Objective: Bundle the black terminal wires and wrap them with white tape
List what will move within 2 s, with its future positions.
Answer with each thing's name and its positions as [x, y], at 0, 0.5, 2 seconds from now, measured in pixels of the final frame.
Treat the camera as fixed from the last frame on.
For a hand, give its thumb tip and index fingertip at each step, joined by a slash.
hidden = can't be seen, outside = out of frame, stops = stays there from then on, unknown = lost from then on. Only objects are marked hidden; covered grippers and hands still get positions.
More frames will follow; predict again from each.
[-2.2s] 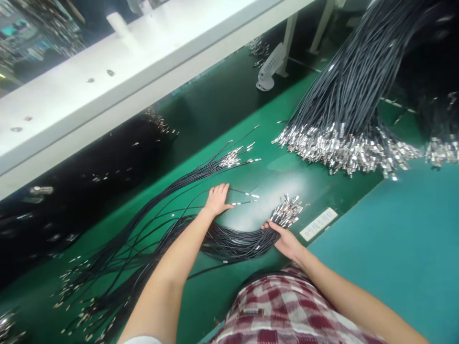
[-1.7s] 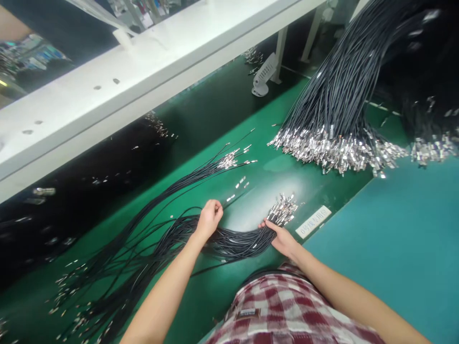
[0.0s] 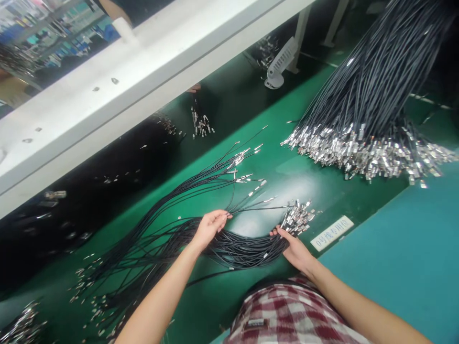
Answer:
thick bundle of black terminal wires: [222, 246] [221, 241] [219, 236]
left hand: [228, 215]/[231, 216] [266, 242]/[265, 247] [264, 219]/[265, 218]
right hand: [278, 228]/[277, 227] [281, 234]/[279, 227] [283, 241]/[282, 236]

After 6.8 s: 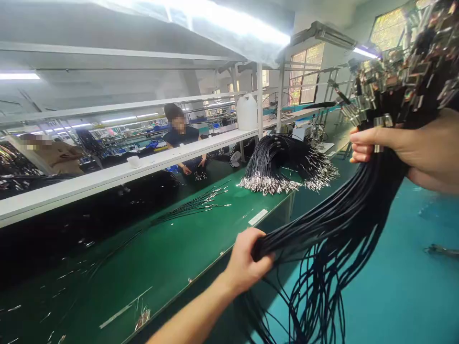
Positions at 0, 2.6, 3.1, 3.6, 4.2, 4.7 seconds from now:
thick bundle of black terminal wires: [316, 229] [191, 218] [186, 211] [180, 204] [180, 204] [191, 220]
white tape roll: [133, 161] [133, 161] [133, 161] [174, 180] [204, 233] [197, 234]
left hand: [276, 260]/[272, 241] [193, 218]/[196, 230] [152, 184]/[150, 185] [176, 187]/[178, 186] [200, 228]/[201, 232] [196, 229]/[196, 232]
right hand: [347, 130]/[360, 143] [215, 176]/[219, 176] unknown

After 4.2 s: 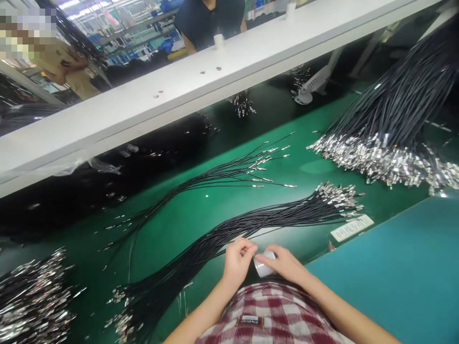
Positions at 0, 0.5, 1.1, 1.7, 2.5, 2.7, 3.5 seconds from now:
thick bundle of black terminal wires: [226, 232] [237, 224] [238, 239] [244, 237] [257, 248] [257, 252] [255, 267]
white tape roll: [265, 264] [242, 235] [252, 254] [256, 250] [250, 238] [251, 237] [245, 228]
left hand: [255, 245]/[255, 251] [236, 214]/[237, 218] [247, 231]/[244, 236] [253, 228]/[243, 233] [255, 247]/[249, 251] unknown
right hand: [255, 258]/[259, 258] [240, 224]/[240, 226] [246, 244]/[248, 246] [252, 254]/[249, 244] [251, 247]/[252, 232] [253, 242]/[253, 226] [254, 236]/[241, 223]

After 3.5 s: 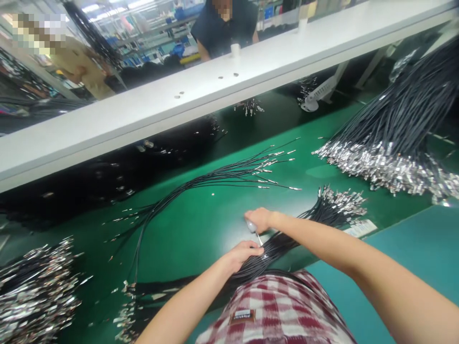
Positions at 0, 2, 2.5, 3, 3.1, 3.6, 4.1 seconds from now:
thick bundle of black terminal wires: [264, 256] [279, 259] [279, 262] [278, 263] [281, 263] [281, 260] [278, 260]
white tape roll: [251, 225] [269, 239] [268, 242] [268, 245] [268, 245] [294, 286] hidden
left hand: [265, 251]/[261, 249] [281, 254]/[276, 234] [285, 244]/[285, 245] unknown
right hand: [259, 233]/[246, 221] [276, 247]/[272, 253] [287, 278]/[283, 270] [277, 276]/[270, 236] [281, 278]/[274, 237] [288, 271]/[282, 259] [279, 275]/[273, 237]

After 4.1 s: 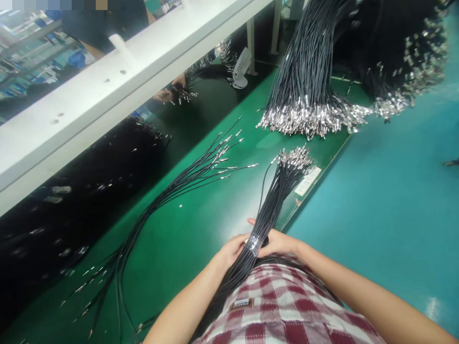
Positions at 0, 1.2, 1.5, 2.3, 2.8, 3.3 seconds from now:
thick bundle of black terminal wires: [254, 245] [255, 242] [260, 236] [255, 239] [234, 219] [242, 207]
white tape roll: hidden [241, 229] [269, 258] [274, 258] [287, 246] [238, 224]
left hand: [250, 229]/[254, 236] [245, 229]/[249, 232] [272, 264]/[263, 242] [272, 241]/[262, 240] [231, 230]/[232, 223] [230, 231]/[241, 216]
right hand: [257, 259]/[245, 225] [259, 254]/[248, 222] [260, 238]/[261, 245] [263, 249]/[263, 255] [278, 238]/[278, 244] [221, 209]/[223, 215]

